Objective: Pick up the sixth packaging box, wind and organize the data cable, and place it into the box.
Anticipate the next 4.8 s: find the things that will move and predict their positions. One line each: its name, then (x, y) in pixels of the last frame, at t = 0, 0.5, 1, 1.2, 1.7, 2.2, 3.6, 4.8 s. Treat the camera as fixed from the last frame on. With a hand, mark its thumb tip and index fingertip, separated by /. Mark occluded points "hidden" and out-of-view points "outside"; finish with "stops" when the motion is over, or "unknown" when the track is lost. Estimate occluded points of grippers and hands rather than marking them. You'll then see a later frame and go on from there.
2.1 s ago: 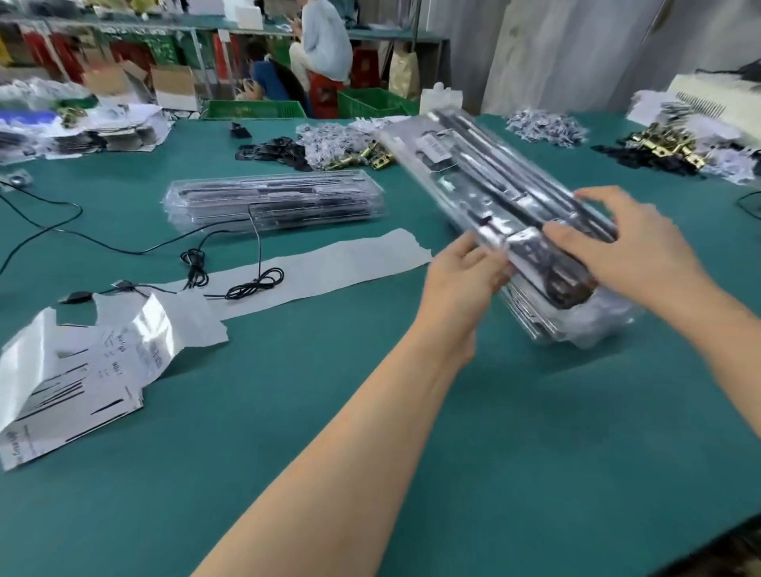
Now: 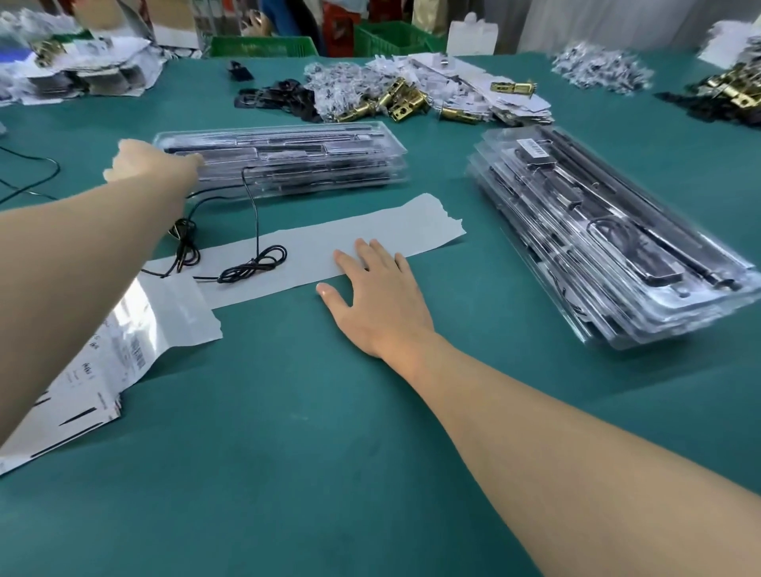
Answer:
clear plastic package of black rods: hidden hidden (272, 109) (282, 116) (343, 124) (479, 170) (358, 334) (380, 319)
coiled black USB cable: (253, 264) (253, 264) (257, 256) (253, 257) (220, 331) (337, 391) (214, 542) (282, 394)
right hand: (324, 282)/(340, 248) (324, 282)/(340, 249) (324, 282)/(339, 249) (324, 283)/(340, 249) (457, 129)/(408, 147) (468, 187)/(461, 195) (310, 334)/(304, 297) (283, 376)/(280, 385)

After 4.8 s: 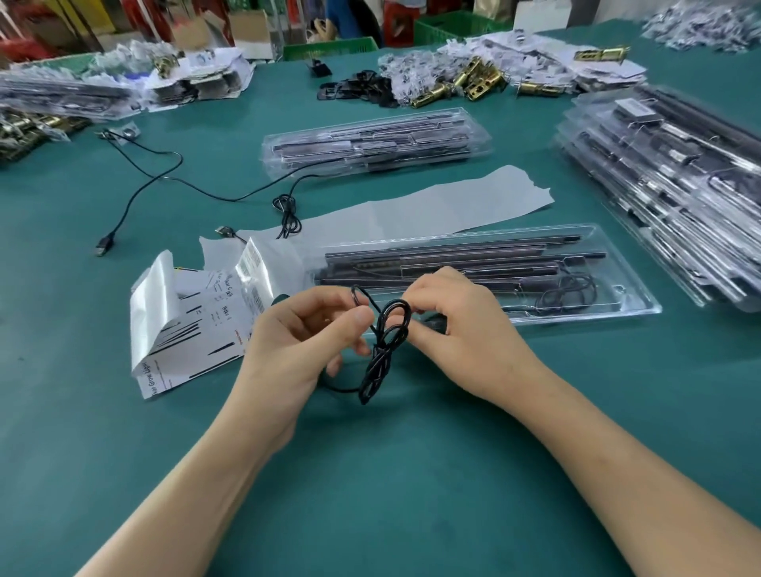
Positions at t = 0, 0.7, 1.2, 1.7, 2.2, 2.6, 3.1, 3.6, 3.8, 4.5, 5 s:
coiled black USB cable: (383, 345) (388, 325) (394, 319) (396, 316) (395, 318) (392, 316) (393, 315) (399, 315) (398, 323) (393, 331) (398, 321)
left hand: (368, 314)/(368, 308) (371, 310)/(359, 314) (353, 372)/(343, 377) (290, 285)/(314, 267) (361, 301)/(355, 311) (379, 306)/(383, 318) (327, 300)/(335, 287) (344, 354)/(340, 384) (372, 355)/(372, 365) (400, 331)/(372, 298) (324, 328)/(332, 329)
right hand: (391, 322)/(390, 329) (383, 328)/(389, 330) (388, 315)/(395, 321) (390, 311)/(403, 320) (389, 313)/(399, 320) (390, 312)/(399, 322) (390, 311)/(399, 322) (390, 309)/(398, 315) (386, 319)/(392, 322) (401, 339)/(381, 333) (388, 333)/(393, 327)

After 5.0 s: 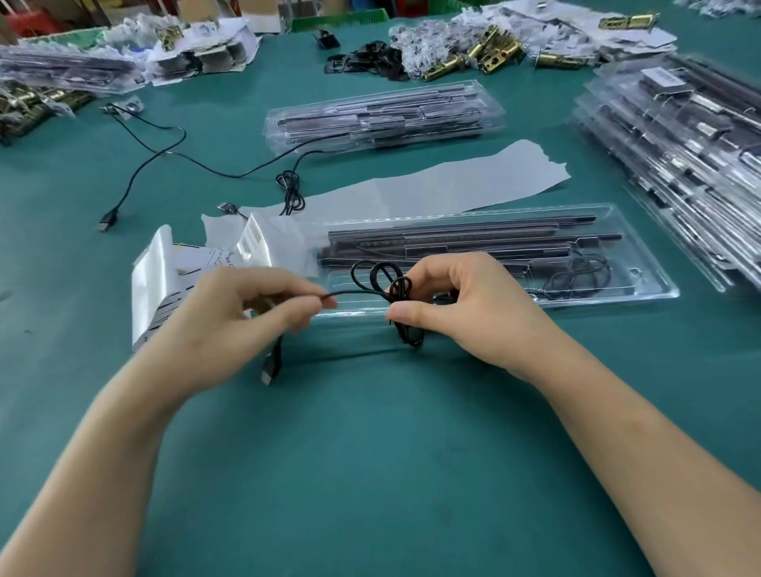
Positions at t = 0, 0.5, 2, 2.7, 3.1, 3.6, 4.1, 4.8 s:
coiled black USB cable: (400, 300) (400, 300) (380, 308) (379, 309) (380, 320) (369, 334) (390, 365) (387, 370)
left hand: (323, 306)/(331, 307) (358, 302)/(356, 299) (372, 321)/(378, 306) (392, 312)/(397, 288) (381, 311)/(386, 297) (380, 336)/(391, 318) (366, 363)/(375, 343) (375, 324)/(375, 354)
right hand: (389, 312)/(395, 306) (390, 312)/(392, 306) (377, 325)/(382, 311) (377, 327)/(396, 315) (437, 290)/(433, 347) (393, 306)/(378, 344) (376, 324)/(377, 354) (384, 320)/(394, 369)

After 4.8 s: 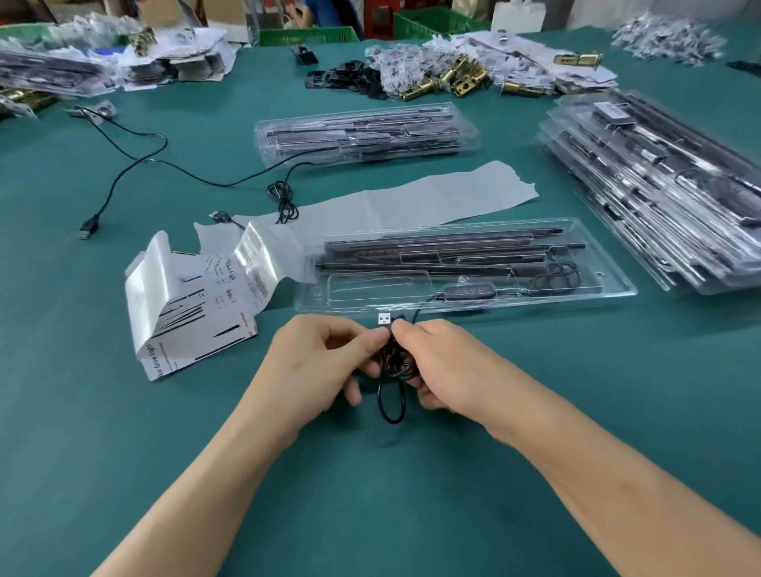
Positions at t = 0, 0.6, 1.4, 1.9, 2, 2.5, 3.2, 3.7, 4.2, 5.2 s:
coiled black USB cable: (395, 366) (397, 369) (412, 376) (396, 373) (395, 377) (395, 380) (389, 379) (392, 386) (390, 369) (375, 361)
left hand: (383, 325)/(384, 352) (367, 328)/(357, 291) (372, 318)/(360, 323) (371, 315)/(355, 317) (372, 315)/(354, 319) (372, 308)/(356, 313) (369, 307)/(354, 310) (370, 306)/(355, 309) (369, 311)/(355, 317) (350, 407)/(372, 336)
right hand: (391, 320)/(401, 366) (386, 346)/(398, 364) (399, 353)/(403, 374) (386, 354)/(386, 361) (384, 358)/(397, 369) (385, 360)/(401, 377) (378, 359)/(388, 384) (376, 365)/(387, 384) (376, 343)/(375, 366) (376, 353)/(384, 390)

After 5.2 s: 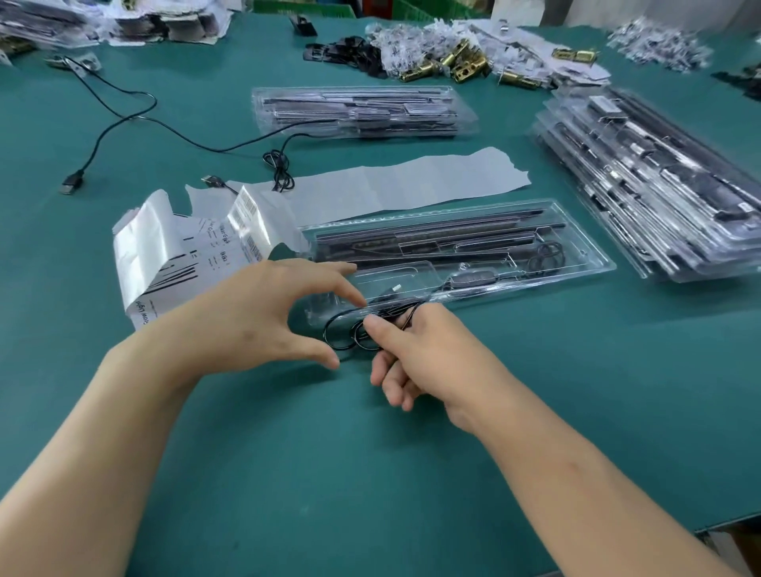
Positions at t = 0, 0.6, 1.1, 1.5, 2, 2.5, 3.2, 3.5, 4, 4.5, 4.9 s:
clear plastic package of black rods: (447, 255) (443, 251) (444, 249) (447, 249) (447, 247) (447, 251) (443, 249) (450, 246) (453, 245) (463, 244) (464, 244)
coiled black USB cable: (370, 327) (376, 324) (373, 318) (376, 317) (377, 311) (374, 311) (373, 306) (374, 299) (371, 298) stops
left hand: (344, 368)/(368, 302) (351, 352)/(364, 306) (361, 329)/(358, 306) (375, 337)/(363, 299) (349, 300)/(341, 305) (349, 298)/(338, 301) (356, 305)/(350, 309) (362, 310)/(349, 307) (351, 319)/(355, 309) (342, 315)/(350, 294) (346, 315)/(359, 283)
right hand: (370, 320)/(377, 355) (380, 320)/(398, 364) (380, 315)/(383, 339) (382, 318)/(380, 350) (380, 314)/(385, 336) (379, 305)/(383, 339) (400, 314)/(423, 308) (398, 302)/(398, 279) (391, 302)/(389, 290) (382, 307)/(371, 286) (382, 303)/(375, 286)

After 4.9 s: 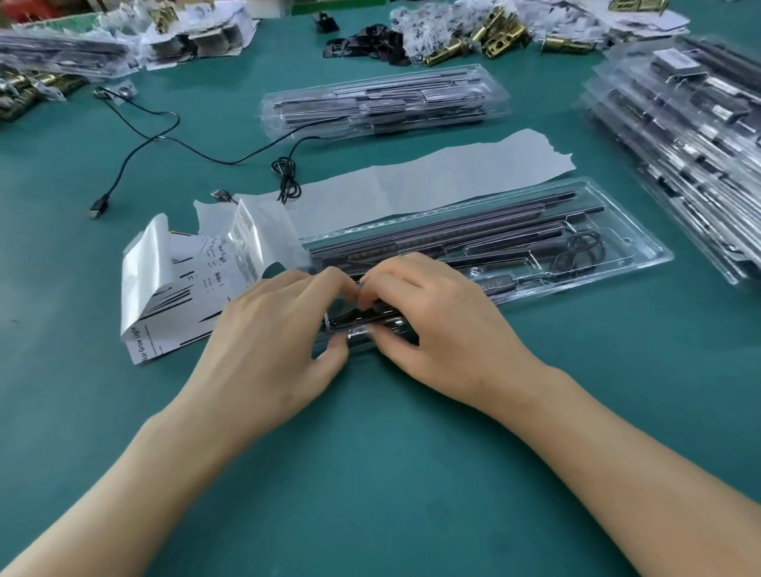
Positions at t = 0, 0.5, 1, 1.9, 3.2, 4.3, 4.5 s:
left hand: (338, 340)/(352, 304) (292, 393)/(281, 341) (294, 366)/(288, 307) (298, 344)/(334, 316) (343, 350)/(330, 322) (236, 303)/(225, 287) (223, 311)/(219, 289)
right hand: (380, 324)/(372, 305) (365, 323)/(373, 309) (368, 322)/(378, 312) (366, 327)/(374, 301) (373, 338)/(375, 314) (379, 318)/(387, 308) (384, 306)/(390, 301)

